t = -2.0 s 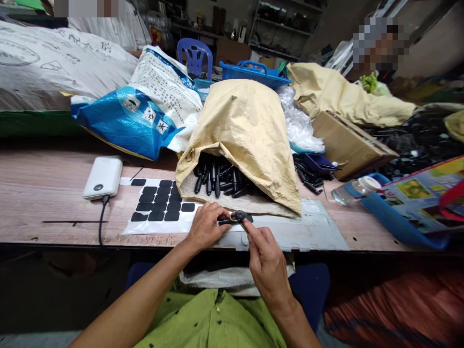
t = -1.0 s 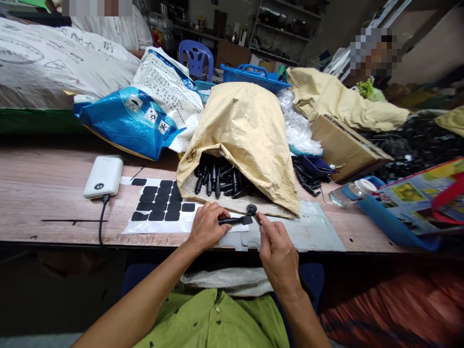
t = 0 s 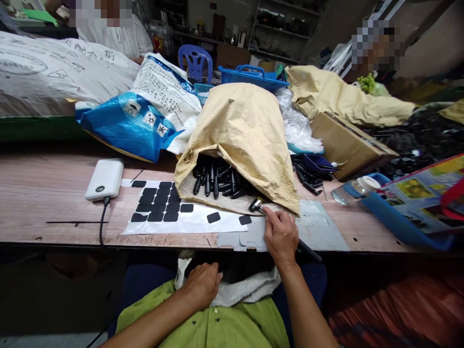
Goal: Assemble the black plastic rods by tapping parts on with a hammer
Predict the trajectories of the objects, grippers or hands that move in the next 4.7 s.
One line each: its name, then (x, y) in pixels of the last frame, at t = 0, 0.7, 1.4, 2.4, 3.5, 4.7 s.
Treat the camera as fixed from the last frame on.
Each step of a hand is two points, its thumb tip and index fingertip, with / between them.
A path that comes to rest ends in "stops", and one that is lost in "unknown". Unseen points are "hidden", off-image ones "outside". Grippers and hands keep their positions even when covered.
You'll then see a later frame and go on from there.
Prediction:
small hammer with black handle: (265, 214) (265, 214) (265, 213) (246, 217) (264, 212) (265, 212)
black plastic rod: (215, 187) (215, 184) (227, 215) (226, 214) (241, 269) hidden
left hand: (220, 272)/(216, 275) (221, 188)/(213, 192) (227, 219)/(225, 215) (227, 219)/(227, 215) (235, 273)/(236, 273) (209, 188)/(202, 188)
right hand: (270, 218)/(265, 207) (270, 218)/(265, 207) (271, 218)/(265, 208) (251, 227)/(241, 212) (269, 215)/(264, 206) (269, 215)/(264, 206)

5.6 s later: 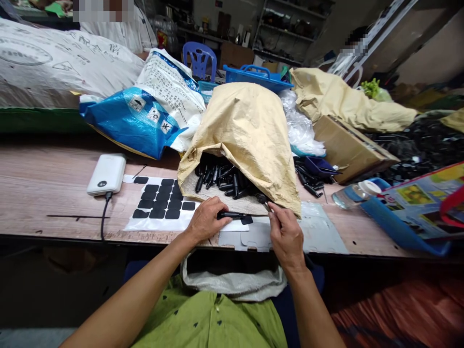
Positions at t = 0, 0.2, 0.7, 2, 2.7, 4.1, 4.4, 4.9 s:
small hammer with black handle: (270, 211) (254, 220) (245, 222) (264, 214) (264, 214) (252, 217) (244, 221) (262, 211)
black plastic rod: (230, 215) (229, 215) (225, 214) (244, 270) hidden hidden hidden hidden
left hand: (229, 218)/(228, 214) (229, 218)/(229, 214) (229, 218)/(230, 215) (237, 270)/(237, 267) (216, 203)/(211, 206) (226, 219)/(227, 214) stops
right hand: (272, 214)/(267, 204) (258, 222)/(252, 209) (252, 229)/(243, 214) (268, 215)/(264, 207) (268, 215)/(264, 207) (256, 223)/(247, 210) (251, 225)/(241, 213) (266, 216)/(259, 205)

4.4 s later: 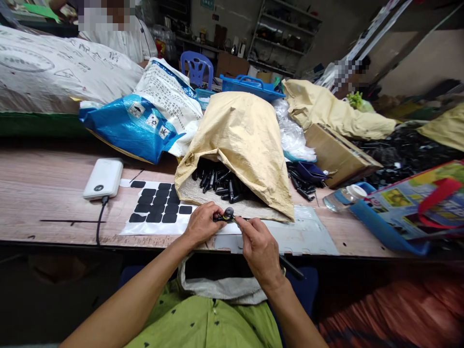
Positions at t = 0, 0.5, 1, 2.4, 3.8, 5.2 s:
small hammer with black handle: (240, 223) (258, 213) (261, 215) (262, 214) (245, 221) (261, 215)
black plastic rod: hidden hidden hidden hidden (226, 218) (232, 229)
left hand: (223, 222)/(223, 218) (223, 221)/(223, 217) (224, 221)/(224, 218) (229, 190)/(236, 190) (225, 223)/(225, 217) (231, 234)/(230, 229)
right hand: (247, 227)/(237, 215) (261, 218)/(255, 207) (264, 216)/(260, 209) (265, 216)/(261, 209) (250, 222)/(242, 212) (264, 216)/(260, 210)

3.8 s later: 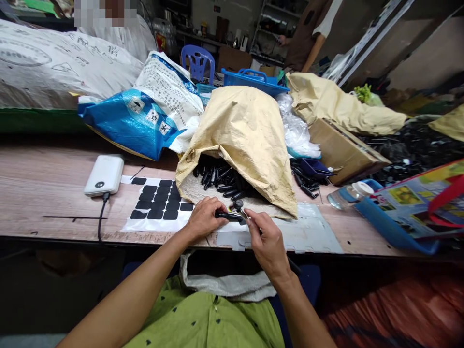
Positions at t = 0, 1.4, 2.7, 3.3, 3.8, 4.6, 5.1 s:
small hammer with black handle: (246, 218) (263, 213) (263, 213) (264, 212) (264, 213) (264, 214) (249, 220)
black plastic rod: (228, 216) (233, 226) hidden hidden hidden hidden hidden
left hand: (226, 220)/(227, 214) (232, 231)/(232, 226) (216, 178)/(210, 175) (214, 186)/(210, 185) (214, 190)/(209, 189) (229, 219)/(228, 214) (229, 219)/(230, 214)
right hand: (252, 219)/(244, 209) (266, 214)/(262, 207) (267, 215)/(262, 208) (267, 214)/(262, 208) (266, 214)/(262, 208) (266, 215)/(263, 207) (255, 221)/(247, 209)

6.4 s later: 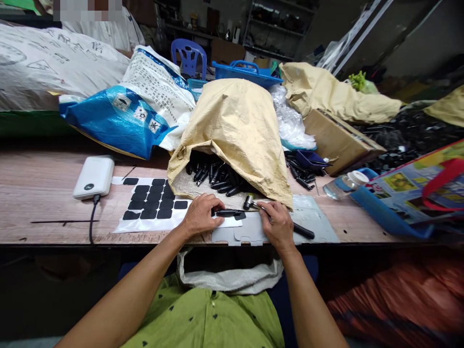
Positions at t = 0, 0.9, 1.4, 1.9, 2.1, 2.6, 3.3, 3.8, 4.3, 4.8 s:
small hammer with black handle: (259, 208) (260, 209) (260, 209) (260, 208) (260, 209) (261, 209) (260, 208) (253, 209) (238, 217) (248, 212)
black plastic rod: (228, 213) (229, 217) (229, 267) hidden hidden hidden hidden hidden hidden hidden
left hand: (221, 218)/(224, 211) (229, 223)/(227, 219) (222, 267)/(220, 268) (233, 271)/(230, 266) (223, 203)/(221, 206) (198, 181)/(194, 181) (224, 212)/(223, 207) stops
right hand: (264, 210)/(259, 203) (264, 211)/(259, 203) (264, 210)/(259, 204) (264, 210)/(260, 203) (264, 210)/(259, 203) (264, 210)/(260, 204) (264, 211)/(260, 204) (256, 211)/(249, 201) (245, 219)/(235, 207) (254, 216)/(246, 205)

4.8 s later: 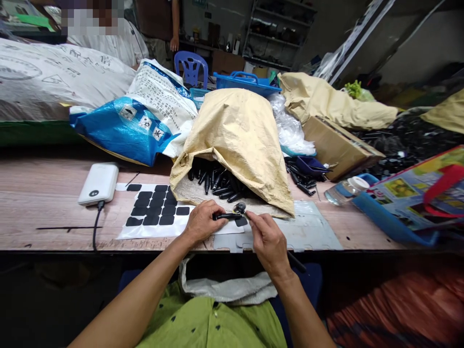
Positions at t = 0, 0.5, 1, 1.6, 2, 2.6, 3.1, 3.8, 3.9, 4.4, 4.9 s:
small hammer with black handle: (249, 218) (260, 216) (260, 215) (259, 216) (259, 216) (259, 215) (260, 215) (260, 215) (259, 216) (246, 220) (245, 224)
black plastic rod: (226, 216) (226, 218) (226, 219) (225, 219) (231, 226) hidden hidden hidden hidden hidden hidden
left hand: (225, 219)/(224, 215) (222, 223)/(223, 216) (223, 223)/(223, 216) (221, 222)/(222, 217) (228, 230)/(228, 226) (219, 283)/(218, 278) (237, 200)/(233, 198) (227, 224)/(226, 217) stops
right hand: (254, 222)/(246, 211) (263, 217)/(259, 210) (262, 217)/(259, 210) (263, 217)/(259, 209) (263, 217)/(259, 210) (263, 217)/(260, 210) (263, 217)/(259, 210) (263, 216)/(260, 210) (264, 216)/(259, 210) (250, 223)/(241, 213) (252, 224)/(243, 215)

